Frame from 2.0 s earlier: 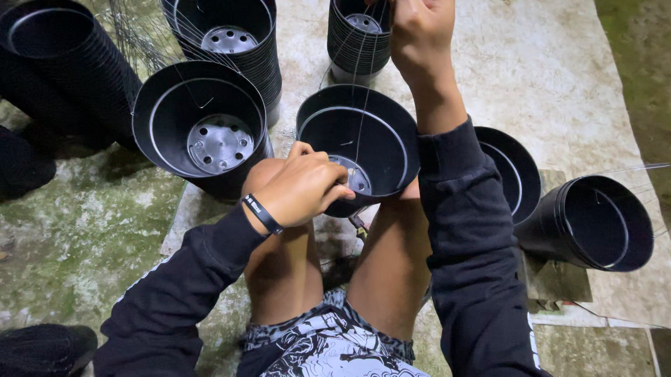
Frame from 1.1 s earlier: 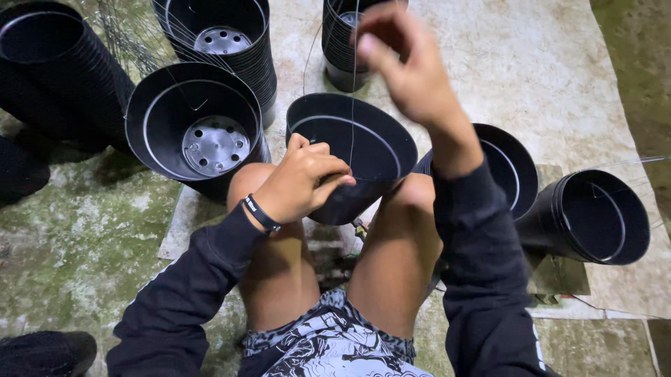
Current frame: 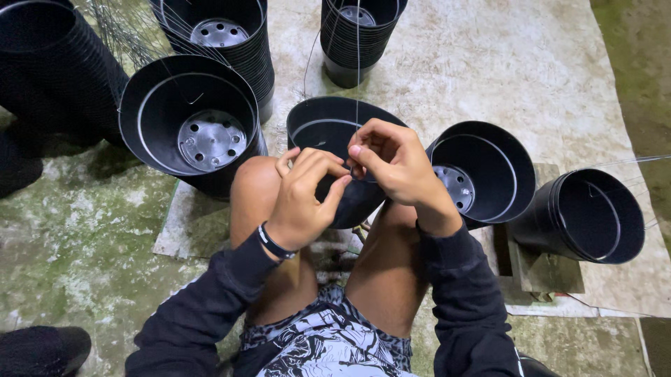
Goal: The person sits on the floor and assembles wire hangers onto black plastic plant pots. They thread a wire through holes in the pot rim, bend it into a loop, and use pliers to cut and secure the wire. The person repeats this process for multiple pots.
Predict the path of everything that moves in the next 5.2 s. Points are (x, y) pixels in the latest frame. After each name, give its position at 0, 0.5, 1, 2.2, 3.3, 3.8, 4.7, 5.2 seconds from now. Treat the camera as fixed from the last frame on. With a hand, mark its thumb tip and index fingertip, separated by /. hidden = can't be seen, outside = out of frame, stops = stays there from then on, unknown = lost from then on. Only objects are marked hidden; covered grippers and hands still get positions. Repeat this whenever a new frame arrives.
thin wire hanger: (358, 89) (347, 85) (346, 87) (341, 87) (338, 92) (341, 98) (342, 97) (337, 96)
left hand: (346, 181)/(344, 178) (337, 190)/(350, 182) (346, 171)/(344, 166) (350, 176)/(349, 167) (345, 195)/(347, 184) (346, 179)/(344, 167) (343, 178)/(344, 167) (337, 167)/(335, 153)
right hand: (351, 149)/(352, 151) (345, 140)/(349, 146) (349, 166)/(349, 151) (358, 186)/(359, 187) (353, 200)/(349, 191) (347, 196)/(349, 188) (345, 193)/(347, 190) (337, 192)/(346, 185)

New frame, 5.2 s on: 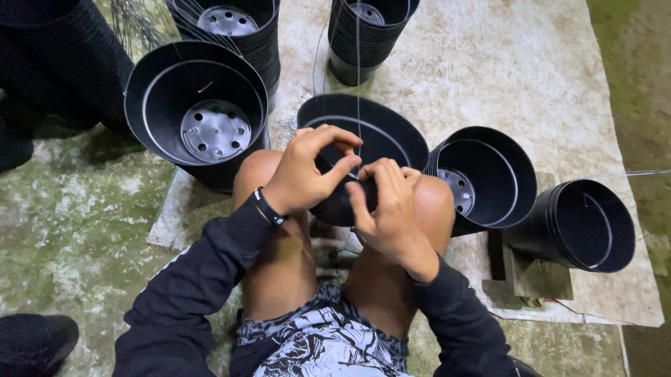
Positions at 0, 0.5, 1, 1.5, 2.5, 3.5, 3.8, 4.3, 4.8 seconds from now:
black plastic plant pot: (361, 156) (377, 184) (357, 161) (365, 167) stops
thin wire hanger: (359, 89) (374, 46) (400, 70) (431, 101) (407, 87) (396, 84) (394, 84) (401, 85) (404, 89)
left hand: (355, 160)/(353, 146) (305, 139)/(303, 103) (344, 179)/(327, 159) (373, 197)/(363, 180) (370, 184)/(368, 178) (367, 183)/(370, 181) (362, 195)/(373, 185) (366, 183)/(369, 171) (369, 179)/(381, 173)
right hand: (352, 185)/(362, 178) (463, 134)/(457, 140) (467, 126)/(473, 102) (394, 171)/(394, 164) (379, 165)/(388, 170) (374, 160)/(383, 168) (373, 161)/(381, 169) (380, 164)/(382, 162) (386, 191)/(391, 171)

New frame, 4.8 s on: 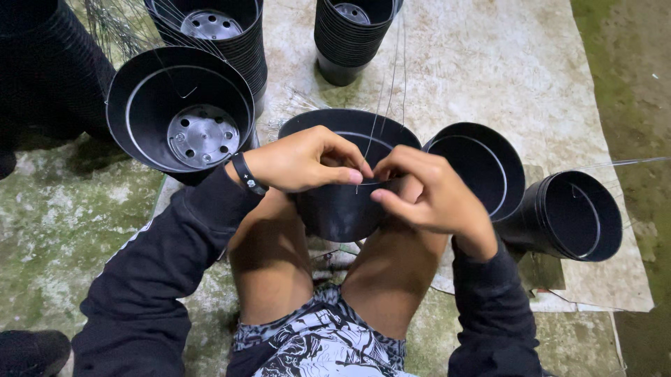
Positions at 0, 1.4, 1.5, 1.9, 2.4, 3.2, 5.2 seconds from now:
black plastic plant pot: (349, 173) (352, 175) (353, 174) (351, 174) (348, 174) (350, 172) (367, 139)
left hand: (357, 185)/(369, 178) (365, 184)/(360, 181) (365, 184)/(360, 181) (363, 188)/(357, 186) (358, 183)/(357, 183) (360, 176)/(356, 176) unknown
right hand: (375, 197)/(379, 176) (372, 201)/(373, 190) (376, 199)/(376, 192) (367, 193)/(363, 195) (365, 195)/(363, 190) (357, 196)/(368, 184) (416, 183)/(424, 169)

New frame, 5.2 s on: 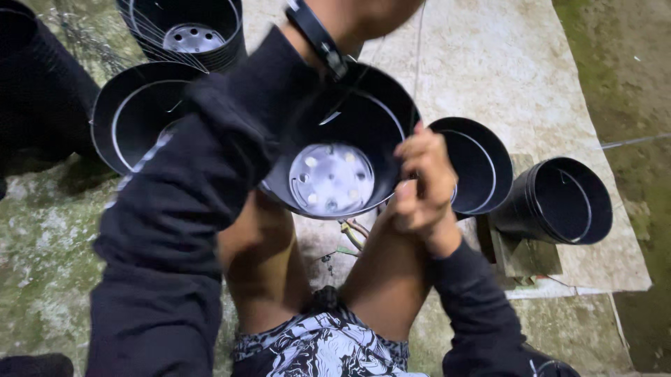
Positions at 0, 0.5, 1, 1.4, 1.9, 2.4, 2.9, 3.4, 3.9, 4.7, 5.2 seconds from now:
black plastic plant pot: (341, 141) (425, 112) (511, 134) outside (579, 197) (574, 190) (558, 186) (563, 184) (559, 167) stops
thin wire hanger: hidden hidden (529, 95) hidden hidden hidden hidden (615, 128) stops
thin wire hanger: hidden hidden hidden hidden hidden hidden (302, 149) (316, 147) (349, 79) (385, 106) (377, 102)
right hand: (397, 181)/(404, 166) (392, 197)/(382, 156) (477, 222)/(467, 200) (612, 211)/(628, 197) (541, 210)/(545, 215) (535, 208)/(550, 214) (528, 208)/(545, 213) (529, 199)/(554, 211) (472, 120)/(478, 109) (420, 130)/(418, 139) (399, 155)/(401, 149)

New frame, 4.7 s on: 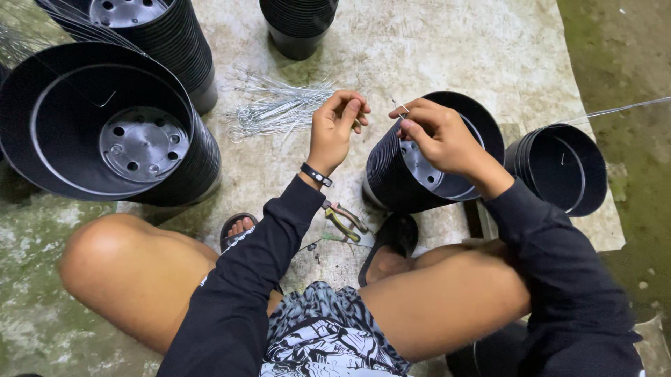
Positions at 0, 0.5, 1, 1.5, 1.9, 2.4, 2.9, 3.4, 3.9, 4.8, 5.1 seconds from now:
thin wire hanger: (363, 94) (354, 90) (350, 94) (353, 106) (348, 96) (345, 97) (344, 101) (338, 92) (343, 87) (347, 133) (348, 133)
left hand: (358, 101)/(364, 102) (373, 111)/(374, 121) (368, 106)/(372, 112) (375, 117)/(385, 115) (362, 103)/(372, 109) (358, 98)/(363, 109) (358, 103)/(363, 112) (341, 91)/(348, 96) (325, 69)/(333, 76) (293, 73)/(301, 77) (288, 72)/(294, 77)
right hand: (404, 124)/(402, 133) (381, 154)/(383, 147) (389, 138)/(389, 149) (399, 124)/(393, 140) (398, 130)/(391, 149) (386, 147)/(398, 149) (388, 143)/(384, 118) (374, 155)/(381, 140) (401, 134)/(413, 129) (389, 203)/(401, 194) (402, 205)/(418, 198)

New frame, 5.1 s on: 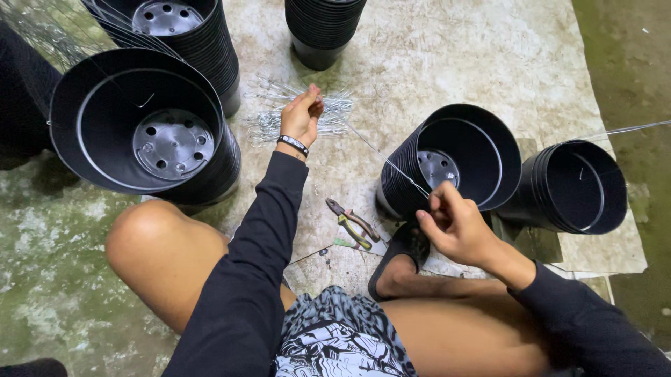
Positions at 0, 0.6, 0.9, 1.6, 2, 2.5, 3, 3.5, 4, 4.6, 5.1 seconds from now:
thin wire hanger: (369, 143) (373, 158) (361, 175) (331, 164) (339, 187) (335, 196) (314, 212) (289, 220) (275, 225) (275, 228) (274, 231)
pliers with yellow-green handles: (351, 222) (351, 222) (351, 222) (351, 222) (351, 222) (351, 222) (351, 222) (344, 209) (342, 209) (330, 216) (331, 216)
left hand: (313, 84)/(319, 88) (316, 92)/(319, 99) (321, 106)/(324, 111) (341, 135)/(337, 140) (343, 184)/(338, 181) (343, 196)/(338, 196) (344, 200)/(340, 200) (334, 203)/(330, 203) (322, 204)/(320, 206) stops
right hand: (420, 215)/(436, 209) (428, 239)/(431, 226) (405, 268)/(401, 244) (355, 223)/(353, 210) (344, 181)/(345, 178) (343, 191)/(344, 191) (338, 198)/(338, 200) (339, 233)/(352, 209) (341, 225)/(353, 211) (326, 229)/(320, 230) (327, 231)/(318, 230)

